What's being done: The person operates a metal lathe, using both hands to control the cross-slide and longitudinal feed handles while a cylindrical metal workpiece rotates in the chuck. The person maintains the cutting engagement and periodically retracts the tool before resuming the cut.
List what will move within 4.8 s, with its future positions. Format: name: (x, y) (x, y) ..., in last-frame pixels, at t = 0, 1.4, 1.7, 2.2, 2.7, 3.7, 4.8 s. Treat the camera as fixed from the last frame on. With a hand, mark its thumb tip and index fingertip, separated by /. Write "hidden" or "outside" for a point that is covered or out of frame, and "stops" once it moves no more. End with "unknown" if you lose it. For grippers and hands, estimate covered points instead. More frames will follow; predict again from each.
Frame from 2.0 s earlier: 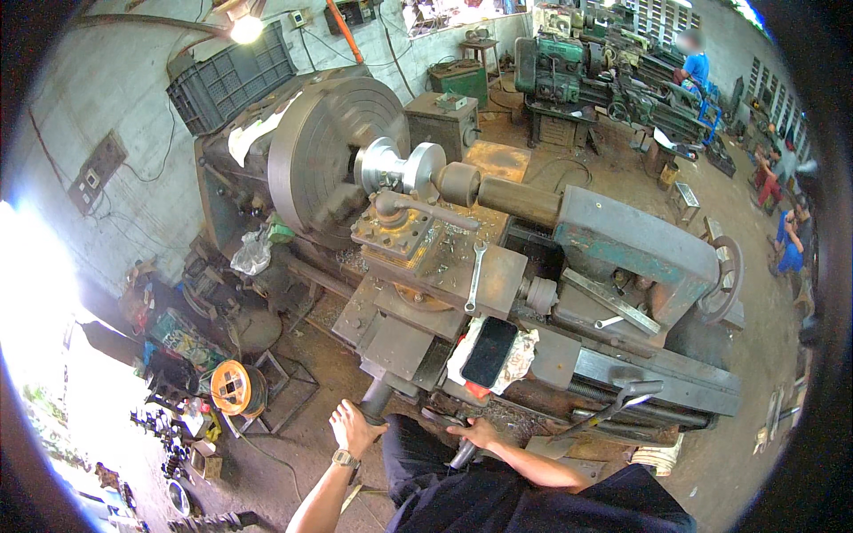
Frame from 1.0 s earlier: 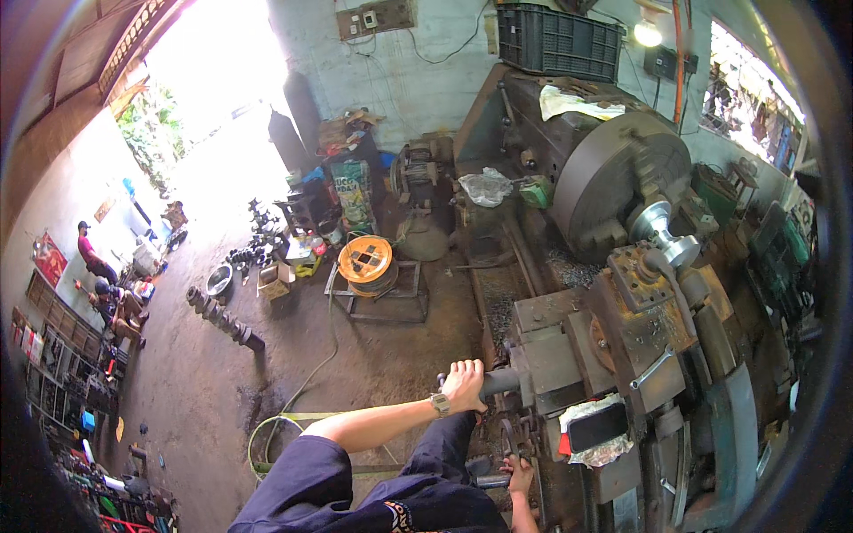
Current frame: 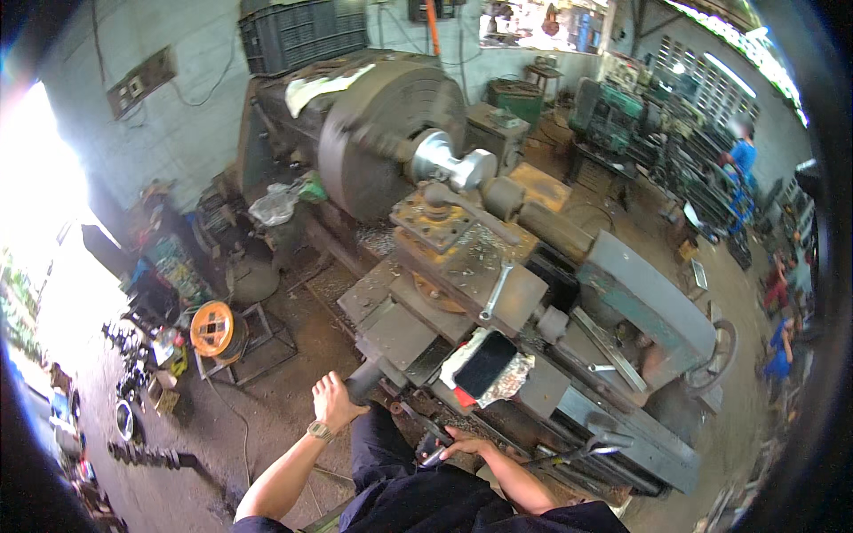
right hand: (443, 458)/(437, 441) (422, 428)/(440, 438) (421, 422)/(439, 430) (420, 424)/(439, 439) (420, 427)/(440, 437) (428, 436)/(444, 436) (429, 440)/(437, 436)

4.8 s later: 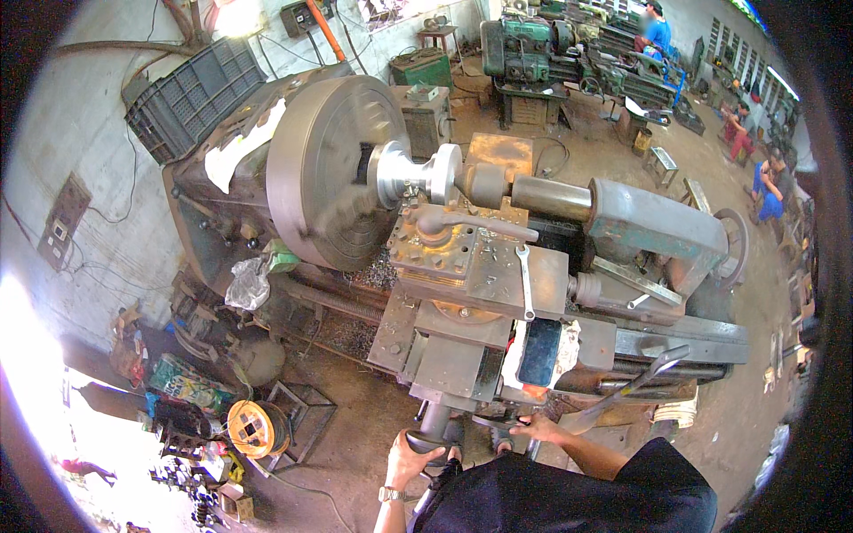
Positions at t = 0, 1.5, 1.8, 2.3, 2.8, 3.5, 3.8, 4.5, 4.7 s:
cross-slide dial with crank handle: (424, 444) (423, 443) (429, 440) (443, 444) (441, 443) (428, 446) stops
carriage feed handwheel: (498, 422) (499, 423) (512, 420) (521, 423) (511, 423) (499, 423) stops
left hand: (442, 450)/(412, 436) (443, 449)/(408, 435) (450, 447)/(408, 430) (461, 451)/(420, 431) (461, 453)/(419, 433) (447, 453)/(407, 432) stops
right hand: (512, 435)/(514, 426) (513, 434)/(516, 424) (525, 430)/(528, 419) (526, 431)/(535, 420) (502, 435)/(519, 413) (498, 433)/(521, 425) (497, 433)/(516, 424) (499, 433)/(518, 432) (500, 433)/(519, 433)

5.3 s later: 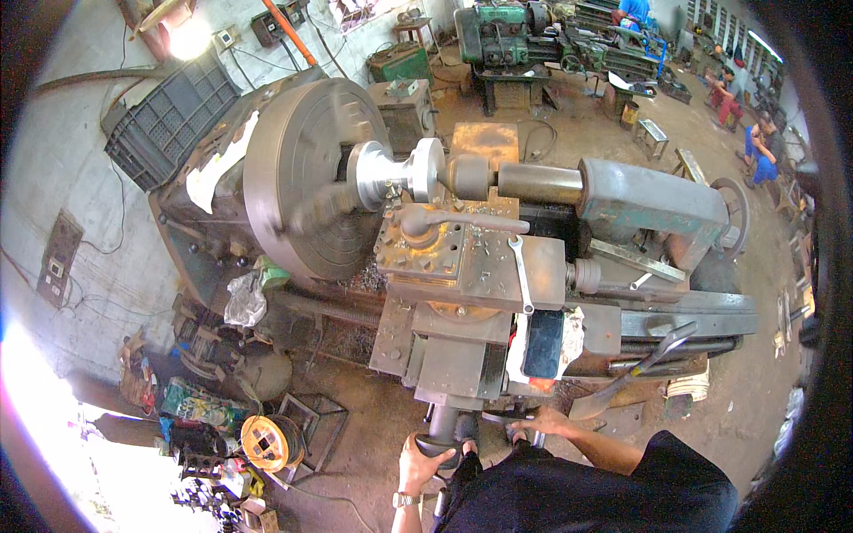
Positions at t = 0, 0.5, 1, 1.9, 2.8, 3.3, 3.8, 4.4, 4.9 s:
cross-slide dial with crank handle: (436, 446) (435, 447) (440, 445) (462, 439) (443, 448) (441, 446) stops
carriage feed handwheel: (508, 417) (508, 417) (510, 417) (537, 411) (516, 417) stops
right hand: (514, 427)/(529, 425) (516, 428)/(525, 420) (523, 426)/(531, 417) (549, 418)/(548, 408) (527, 429)/(532, 413) stops

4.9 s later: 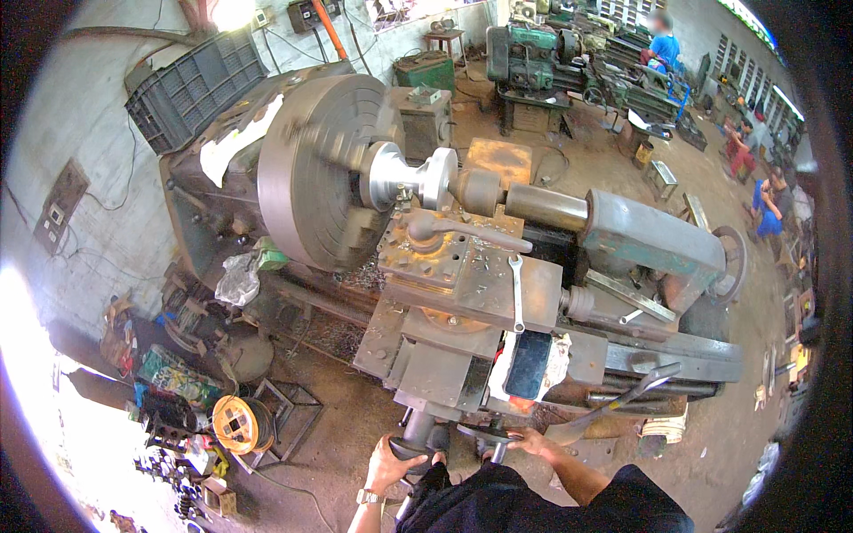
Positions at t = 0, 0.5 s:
left hand: (425, 459)/(391, 438) (391, 413)/(391, 421)
right hand: (505, 448)/(503, 430) (484, 443)/(502, 438)

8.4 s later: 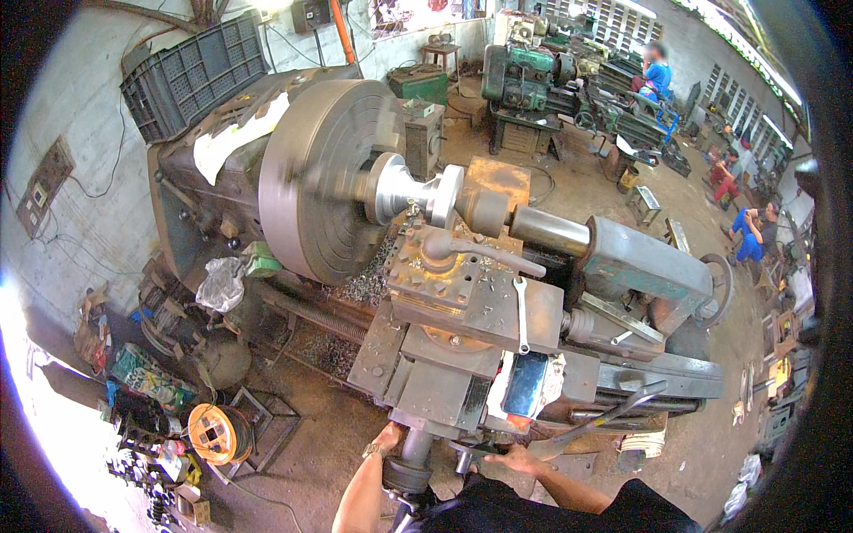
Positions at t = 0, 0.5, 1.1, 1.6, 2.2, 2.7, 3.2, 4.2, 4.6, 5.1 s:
right hand: (487, 460)/(497, 454) (487, 460)/(495, 453) (483, 460)/(499, 461) (467, 456)/(488, 452) (485, 462)/(494, 453) (485, 461)/(493, 450) (486, 463)/(489, 449) (486, 464)/(494, 456) (488, 459)/(495, 452) (491, 454)/(497, 442)

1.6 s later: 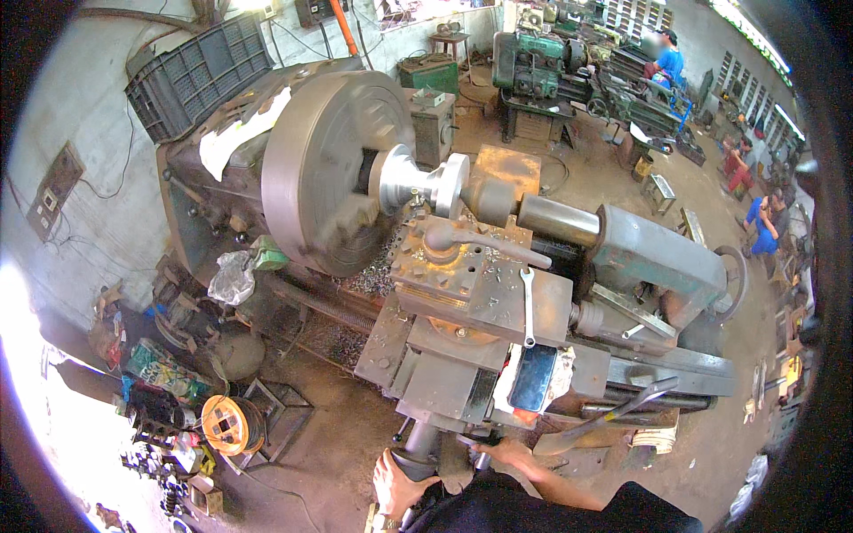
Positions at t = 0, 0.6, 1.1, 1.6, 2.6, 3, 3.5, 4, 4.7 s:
left hand: (438, 477)/(385, 450) (395, 466)/(400, 464) (385, 501)/(364, 484) (418, 492)/(410, 495) (407, 482)/(396, 492) (382, 483)/(373, 489) (386, 486)/(365, 471) (367, 450)/(365, 444) (322, 467)/(322, 465)
right hand: (475, 449)/(496, 445) (492, 455)/(502, 446) (492, 455)/(502, 443) (493, 456)/(498, 442) (493, 457)/(502, 449) (496, 452)/(504, 445) (499, 447)/(506, 435) (511, 458)/(529, 437) (474, 497)/(498, 488)

